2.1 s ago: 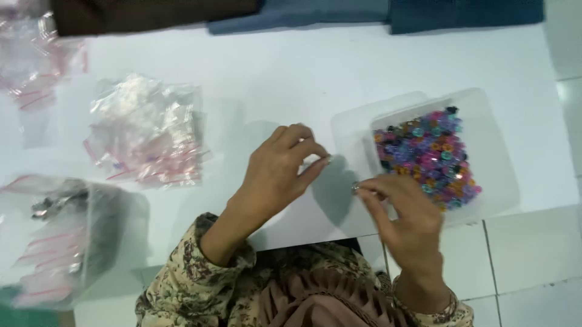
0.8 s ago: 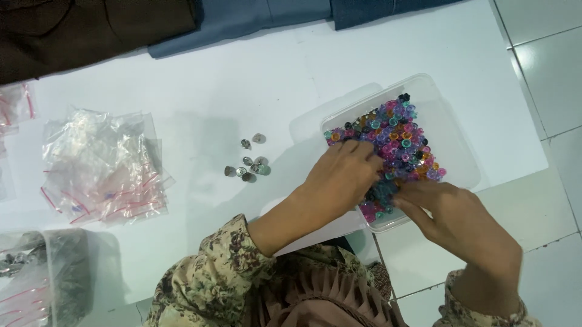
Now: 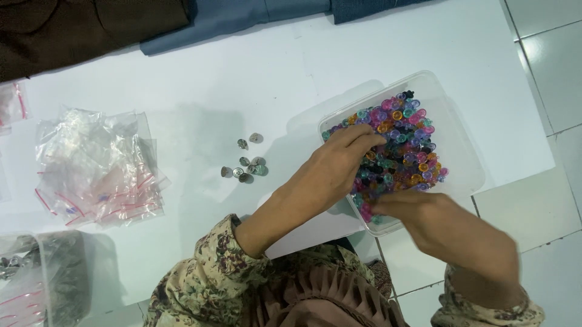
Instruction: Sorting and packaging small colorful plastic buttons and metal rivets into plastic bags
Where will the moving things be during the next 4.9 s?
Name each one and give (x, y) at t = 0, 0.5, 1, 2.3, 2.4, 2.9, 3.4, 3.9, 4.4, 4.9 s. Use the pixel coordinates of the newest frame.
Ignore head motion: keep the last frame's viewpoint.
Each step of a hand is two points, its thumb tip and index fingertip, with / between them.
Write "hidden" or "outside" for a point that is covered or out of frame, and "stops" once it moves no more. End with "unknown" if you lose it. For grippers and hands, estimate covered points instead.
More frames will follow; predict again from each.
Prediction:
left hand: (355, 156)/(382, 138) (351, 153)/(381, 140) (352, 149)/(378, 137) (351, 151)/(372, 138) (350, 151)/(371, 138) (354, 166)/(373, 156) (159, 228)/(156, 217) (94, 237)/(82, 228) (112, 241)/(105, 235) (106, 232)/(101, 225)
right hand: (401, 216)/(374, 207) (422, 169)/(391, 151) (385, 178)/(369, 179) (471, 186)/(439, 165) (463, 180)/(429, 157) (420, 165)/(401, 155) (226, 225)/(197, 227) (96, 199)/(65, 195) (96, 191)/(88, 191) (113, 186)/(99, 193)

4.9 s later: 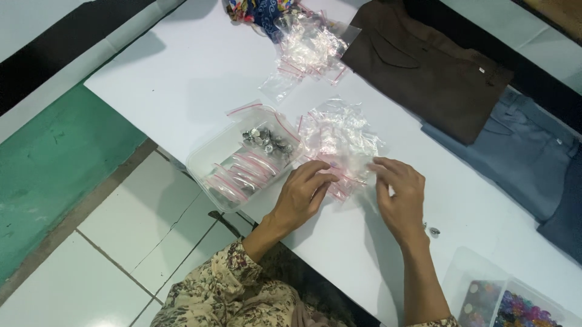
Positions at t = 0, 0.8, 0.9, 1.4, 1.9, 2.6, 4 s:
small clear zip bag with red seal: hidden (341, 153) (341, 154) (358, 161) (398, 212) (445, 218) (427, 218)
left hand: (329, 184)/(337, 179) (315, 187)/(324, 182) (315, 187)/(324, 183) (314, 187)/(325, 184) (396, 204)/(414, 216) (442, 216)/(439, 211) (429, 241)/(442, 215)
right hand: (379, 175)/(368, 169) (333, 153)/(336, 150) (331, 151)/(339, 151) (362, 139)/(359, 140) (413, 244)/(407, 240) (457, 231)/(471, 224) (455, 236)/(452, 228)

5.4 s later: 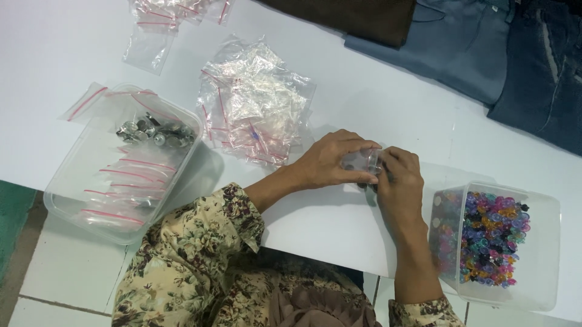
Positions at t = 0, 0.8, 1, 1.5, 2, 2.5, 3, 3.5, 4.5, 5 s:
small clear zip bag with red seal: (361, 161) (363, 159) (362, 158) (364, 163) (360, 154) (361, 160) (362, 167) (361, 146) (362, 160) (364, 154)
left hand: (374, 182)/(377, 147) (375, 180)/(379, 146) (373, 178)/(377, 144) (375, 182)/(380, 148) (372, 174)/(376, 138) (374, 179)/(378, 146) (375, 188)/(381, 153) (376, 166)/(380, 129) (374, 180)/(380, 146) (376, 174)/(382, 139)
right hand: (379, 163)/(379, 155) (395, 163)/(395, 155) (376, 174)/(383, 165) (396, 164)/(398, 157) (377, 187)/(376, 176) (383, 178)/(380, 173) (390, 174)/(389, 164) (372, 178)/(361, 171) (390, 168)/(388, 162) (398, 170)/(396, 163)

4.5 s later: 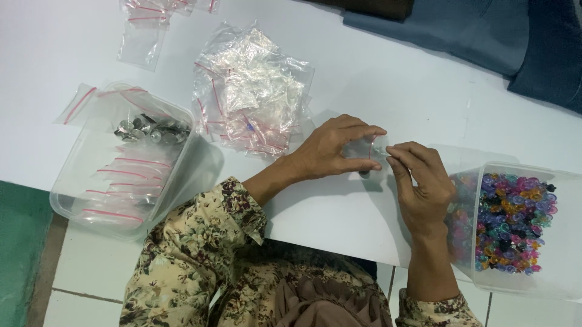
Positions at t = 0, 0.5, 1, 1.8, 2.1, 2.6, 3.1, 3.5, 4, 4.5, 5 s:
small clear zip bag with red seal: (364, 148) (365, 141) (361, 132) (362, 152) (362, 154) (362, 149) (390, 151) (392, 158) (386, 164) (375, 164) (373, 160)
silver metal rivet: (364, 173) (364, 173) (370, 170) (381, 165) hidden hidden hidden hidden hidden hidden hidden
left hand: (377, 169)/(383, 132) (378, 162)/(383, 124) (378, 152)/(380, 113) (378, 171)/(383, 135) (377, 175)/(382, 138) (367, 132)/(391, 128) (382, 171)/(381, 159) (382, 162)/(381, 155) (387, 170)/(382, 165) (384, 155)/(385, 144) (381, 152)/(381, 147)
right hand: (393, 155)/(390, 148) (402, 157)/(400, 149) (326, 177)/(321, 171) (390, 170)/(391, 163) (394, 168)/(394, 162) (395, 166)/(404, 143) (398, 156)/(397, 158) (388, 157)/(388, 160) (394, 156)/(392, 157) (385, 155)/(382, 157) (364, 164)/(360, 161)

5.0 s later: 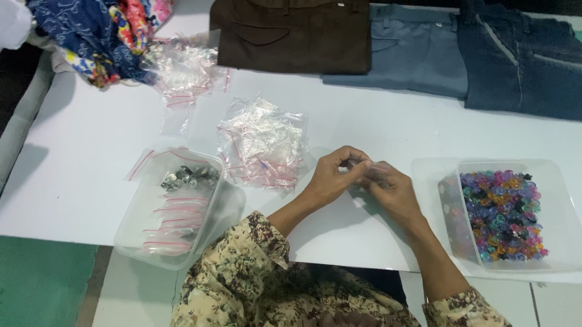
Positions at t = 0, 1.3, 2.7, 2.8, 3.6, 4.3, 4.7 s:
small clear zip bag with red seal: (366, 173) (176, 176) hidden hidden hidden hidden hidden
left hand: (370, 164)/(369, 161) (212, 226)/(191, 209) (317, 242)/(322, 226) (391, 236)/(407, 222) (455, 228)/(471, 218) (465, 208)/(487, 217) (456, 230)/(461, 231)
right hand: (359, 178)/(356, 176) (178, 175)/(184, 170) (370, 257)/(364, 245) (469, 248)/(462, 234) (541, 259)/(506, 234) (524, 239)/(494, 228) (518, 259)/(496, 243)

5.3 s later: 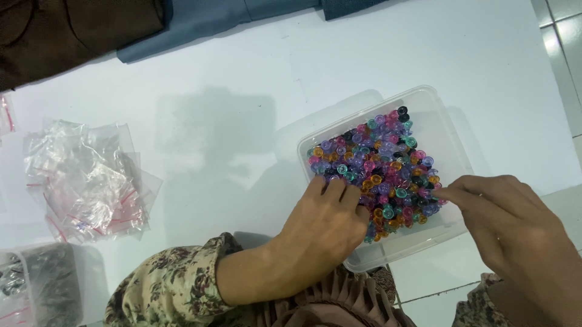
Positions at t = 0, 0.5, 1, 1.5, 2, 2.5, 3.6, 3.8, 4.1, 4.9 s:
shiny metal rivet stud: hidden hidden hidden (401, 205) (419, 199) (413, 198) (407, 195) (406, 194) (405, 195) (404, 201)
left hand: (342, 212)/(341, 229) (338, 198)/(339, 206) (349, 217)/(346, 228) (352, 208)/(348, 221) (347, 213)/(345, 219) (344, 196)/(348, 208) (348, 236)/(343, 226) (351, 243)/(345, 224) (365, 240)/(343, 233) (354, 239)/(347, 230)
right hand: (463, 210)/(440, 188) (416, 188)/(396, 168) (405, 212)/(398, 198) (411, 210)/(408, 197) (430, 202)/(431, 192) (424, 197)/(424, 193) (416, 196)/(416, 192) (417, 195)/(417, 191) (415, 195)/(416, 190) (413, 201)/(413, 195)

